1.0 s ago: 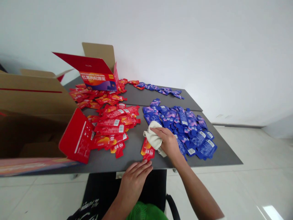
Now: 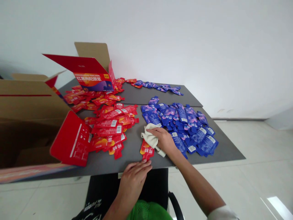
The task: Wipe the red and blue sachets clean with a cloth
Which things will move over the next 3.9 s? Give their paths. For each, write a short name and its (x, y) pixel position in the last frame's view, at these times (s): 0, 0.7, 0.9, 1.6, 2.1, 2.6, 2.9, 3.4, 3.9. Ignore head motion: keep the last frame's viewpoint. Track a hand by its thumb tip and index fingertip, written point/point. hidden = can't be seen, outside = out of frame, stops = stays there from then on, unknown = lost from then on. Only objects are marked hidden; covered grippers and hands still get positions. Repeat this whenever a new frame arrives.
off-white cloth: (152, 137) (157, 137) (170, 152) (174, 161) stops
red sachet: (147, 150) (148, 147) (148, 145) (150, 141) (128, 126) (112, 116) (110, 117) (112, 118) (112, 118)
left hand: (146, 169)/(154, 167) (148, 169)/(154, 167) (146, 160)/(147, 153) (151, 148)/(148, 141) (127, 131)/(127, 133) (101, 122)/(106, 114) (99, 126)/(109, 118) (105, 128)/(109, 121) (109, 123)/(111, 118)
right hand: (153, 137)/(147, 131) (158, 135)/(153, 128) (169, 147)/(168, 139) (174, 156)/(172, 148) (174, 156)/(172, 148) (174, 157)/(172, 149) stops

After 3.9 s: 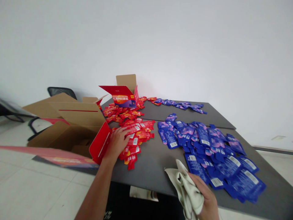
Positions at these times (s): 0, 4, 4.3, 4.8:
off-white cloth: (188, 190) (184, 185) (189, 195) (191, 204)
blue sachet: hidden (197, 101) (193, 108) (174, 131)
left hand: (128, 135)/(131, 131) (190, 94)/(184, 97) (187, 98)/(177, 100) (168, 121)/(162, 123)
right hand: (188, 185)/(184, 175) (185, 192)/(180, 180) (187, 193)/(183, 181) (187, 199)/(182, 185)

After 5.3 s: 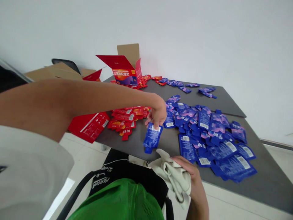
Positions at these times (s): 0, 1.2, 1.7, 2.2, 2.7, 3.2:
off-white cloth: (173, 175) (176, 190) (176, 189) (175, 184) (175, 177) (176, 175)
white cable: hidden (125, 166) (125, 169) (125, 172) (125, 174) (107, 186)
left hand: (163, 113)/(159, 113) (131, 200)/(126, 205) unknown
right hand: (170, 172)/(168, 160) (171, 189)/(167, 176) (172, 189)/(166, 176) (171, 183)/(166, 172) (174, 173)/(172, 158) (173, 167)/(172, 157)

